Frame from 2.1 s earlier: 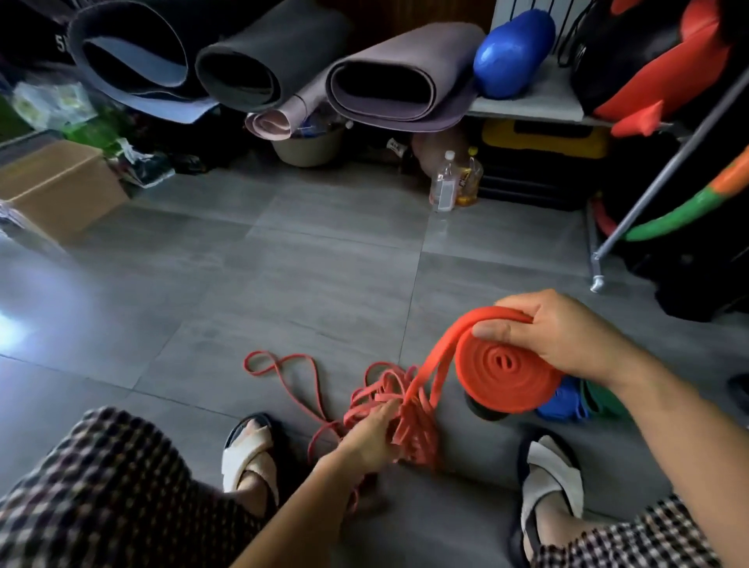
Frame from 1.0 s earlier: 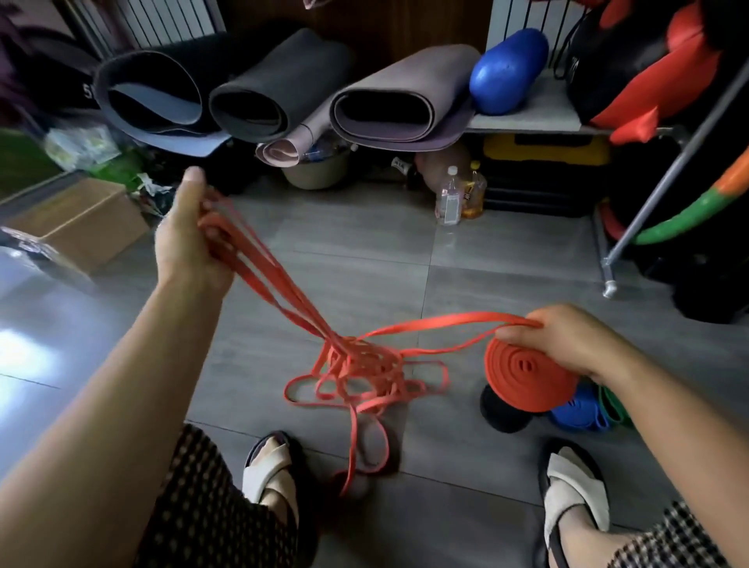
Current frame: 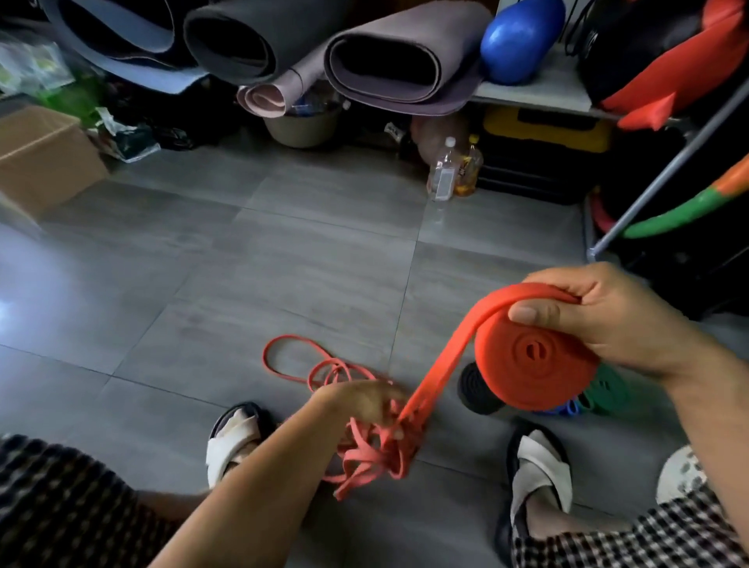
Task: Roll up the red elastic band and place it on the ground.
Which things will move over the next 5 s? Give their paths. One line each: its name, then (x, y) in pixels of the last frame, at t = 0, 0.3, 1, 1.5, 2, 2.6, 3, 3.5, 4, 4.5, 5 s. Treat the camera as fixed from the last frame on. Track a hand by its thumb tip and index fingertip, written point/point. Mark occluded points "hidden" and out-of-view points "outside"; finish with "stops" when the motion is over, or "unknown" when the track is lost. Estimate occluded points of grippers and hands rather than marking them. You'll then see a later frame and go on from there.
wide red coiled elastic band: (535, 350) (590, 350) (507, 363) (488, 396) (535, 392) (487, 304) (603, 289) (513, 376) (466, 388) (513, 362) (551, 319)
tangle of thin red elastic bands: (369, 439) (364, 444) (363, 341) (290, 293) (278, 338) (290, 384) (307, 375) (286, 373) (251, 359) (279, 350) (294, 366)
left hand: (392, 437)/(406, 422) (371, 426)/(377, 416) (324, 186)/(306, 222) (274, 77)/(265, 136) (86, 161)/(87, 170) (312, 333)/(324, 310) (355, 355)/(369, 327) (337, 264)/(340, 262) (244, 181)/(246, 179) (123, 70)/(133, 83) (128, 228)/(132, 231)
right hand: (530, 315)/(499, 318) (612, 319)/(547, 300) (457, 321)/(494, 336) (439, 358)/(480, 365) (482, 351)/(520, 355) (462, 250)/(451, 267) (655, 241)/(564, 227) (465, 341)/(493, 350) (415, 351)/(454, 356) (468, 325)/(496, 336) (514, 273)/(538, 296)

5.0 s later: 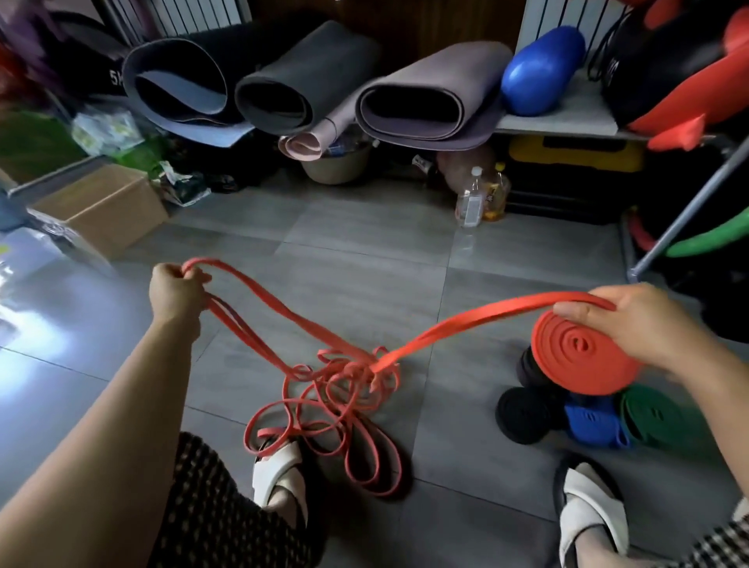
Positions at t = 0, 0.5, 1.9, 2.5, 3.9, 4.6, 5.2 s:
wide red coiled elastic band: (582, 347) (541, 336) (530, 388) (540, 386) (596, 351) (438, 389) (404, 378)
tangle of thin red elastic bands: (334, 392) (336, 391) (342, 401) (344, 394) (363, 426) (291, 387) (280, 381)
left hand: (194, 270)/(197, 273) (403, 410)/(408, 381) (279, 174)/(277, 188) (183, 159)/(186, 172) (340, 395)/(334, 368) (328, 259)/(320, 226) (369, 244)/(368, 220)
right hand: (542, 302)/(567, 324) (521, 291)/(505, 293) (480, 350)/(512, 363) (493, 348)/(518, 360) (555, 304)/(562, 323) (402, 354)/(424, 368) (365, 344)/(354, 317)

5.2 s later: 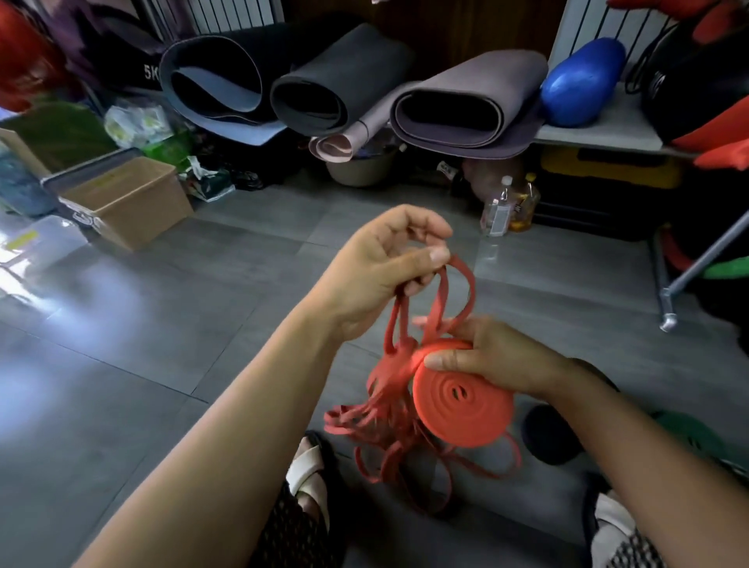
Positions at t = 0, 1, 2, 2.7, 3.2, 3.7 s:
wide red coiled elastic band: (460, 395) (584, 374) (565, 375) (600, 361) (588, 334) (580, 301)
tangle of thin red elastic bands: (389, 404) (429, 402) (475, 440) stops
left hand: (444, 257)/(443, 232) (363, 257)/(368, 268) (521, 358)/(522, 305) (517, 322)/(524, 325) (534, 317)/(536, 310) (538, 307)/(546, 293)
right hand: (420, 357)/(405, 327) (536, 337)/(522, 327) (513, 352)/(523, 335) (561, 340)/(564, 322) (561, 302)/(561, 290) (582, 250)/(589, 250)

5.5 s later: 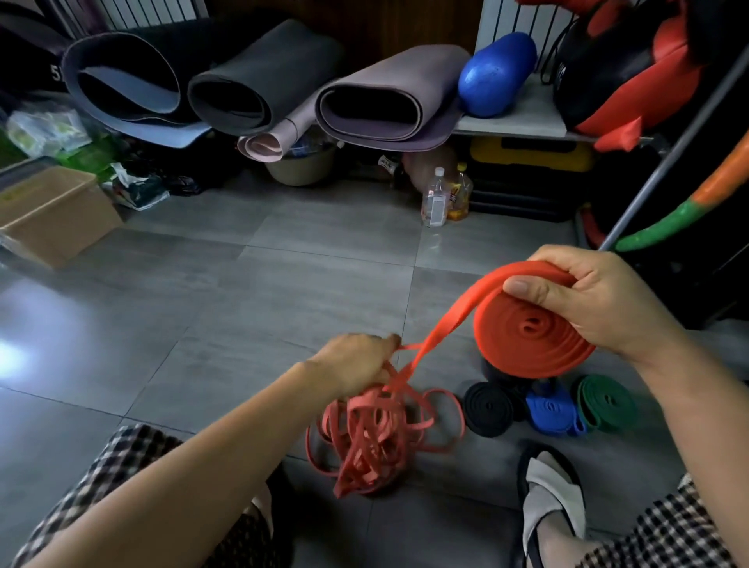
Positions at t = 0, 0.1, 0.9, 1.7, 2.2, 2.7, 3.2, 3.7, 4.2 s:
wide red coiled elastic band: (530, 324) (539, 327) (499, 340) (516, 337) (499, 362) (479, 325) (456, 329) (516, 355) (495, 363)
tangle of thin red elastic bands: (372, 431) (371, 429) (347, 396) (364, 431) (318, 399) (326, 394) (335, 424) (348, 411) (319, 392)
left hand: (389, 372)/(389, 350) (381, 352)/(391, 321) (102, 267)/(104, 274) (367, 395)/(379, 389) (192, 193)/(208, 195) (143, 302)/(156, 318) (366, 391)/(381, 377) (363, 371)/(359, 359) (285, 266)/(294, 272)
right hand: (509, 282)/(509, 287) (509, 282)/(519, 295) (467, 304)/(484, 316) (483, 301)/(488, 305) (460, 330)/(476, 334) (441, 282)/(456, 290) (419, 290)/(435, 295) (479, 323)/(488, 326) (447, 329)/(464, 335)

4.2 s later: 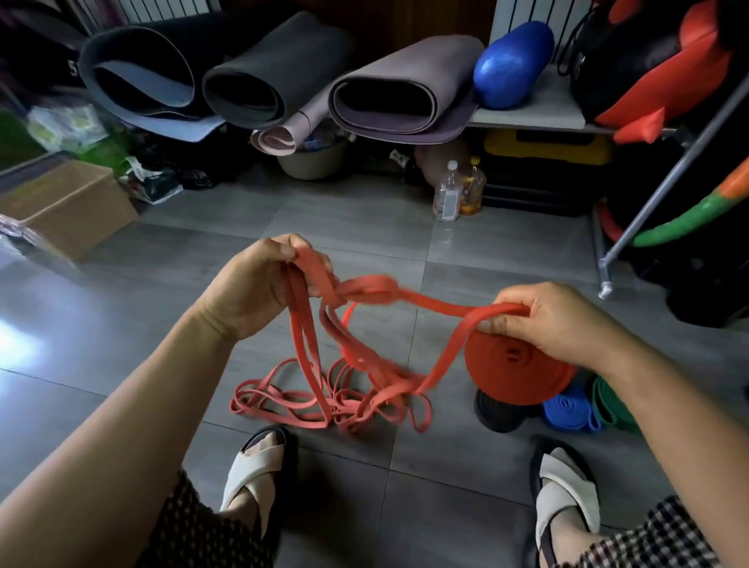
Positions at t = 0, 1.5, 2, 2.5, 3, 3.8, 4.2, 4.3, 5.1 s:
wide red coiled elastic band: (516, 356) (567, 317) (534, 343) (521, 344) (520, 340) (464, 371) (498, 364) (499, 362) (545, 328)
tangle of thin red elastic bands: (345, 381) (342, 388) (350, 401) (316, 384) (313, 398) (334, 409) (336, 408) (341, 414) (342, 421)
left hand: (309, 256)/(316, 263) (431, 409)/(429, 405) (412, 329)/(406, 325) (315, 219)/(300, 246) (338, 240)/(317, 262) (399, 356)/(417, 321) (378, 344)/(381, 337) (399, 349)/(405, 346) (391, 400)/(430, 384)
right hand: (468, 322)/(484, 328) (534, 269)/(534, 273) (493, 300)/(518, 315) (480, 300)/(504, 317) (478, 296)/(503, 310) (417, 335)/(413, 331) (453, 329)/(445, 325) (457, 326)/(457, 331) (544, 283)/(514, 283)

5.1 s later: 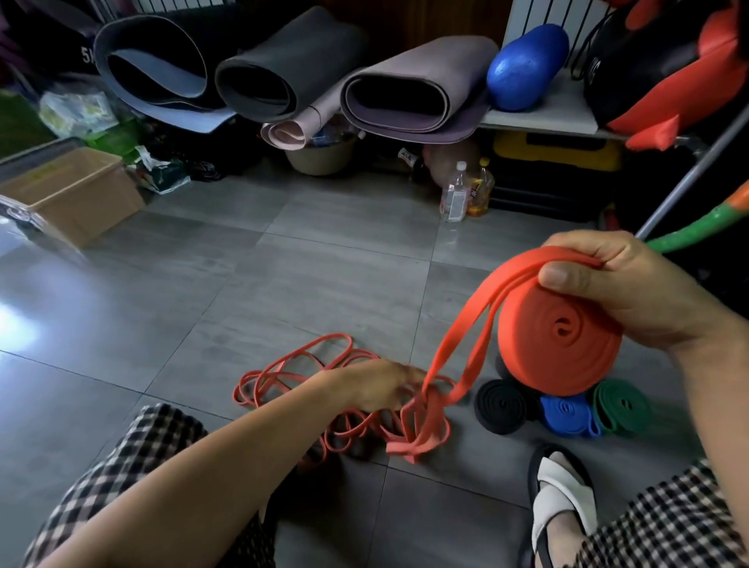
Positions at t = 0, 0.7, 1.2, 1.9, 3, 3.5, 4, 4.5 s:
wide red coiled elastic band: (561, 328) (626, 371) (593, 370) (525, 366) (551, 351) (571, 322) (561, 326) (574, 344)
tangle of thin red elastic bands: (345, 416) (350, 380) (362, 395) (363, 375) stops
left hand: (395, 397)/(434, 383) (462, 438)/(473, 436) (401, 311)/(414, 313) (422, 324)/(428, 279) (517, 330)/(516, 324) (535, 318)/(551, 331) (533, 316)/(542, 329) (527, 318)/(531, 319)
right hand: (563, 282)/(529, 283) (616, 334)/(574, 330) (551, 334)/(557, 338) (474, 339)/(498, 337) (525, 303)/(527, 314) (569, 262)/(572, 281) (583, 275)/(572, 288) (572, 280)/(561, 299)

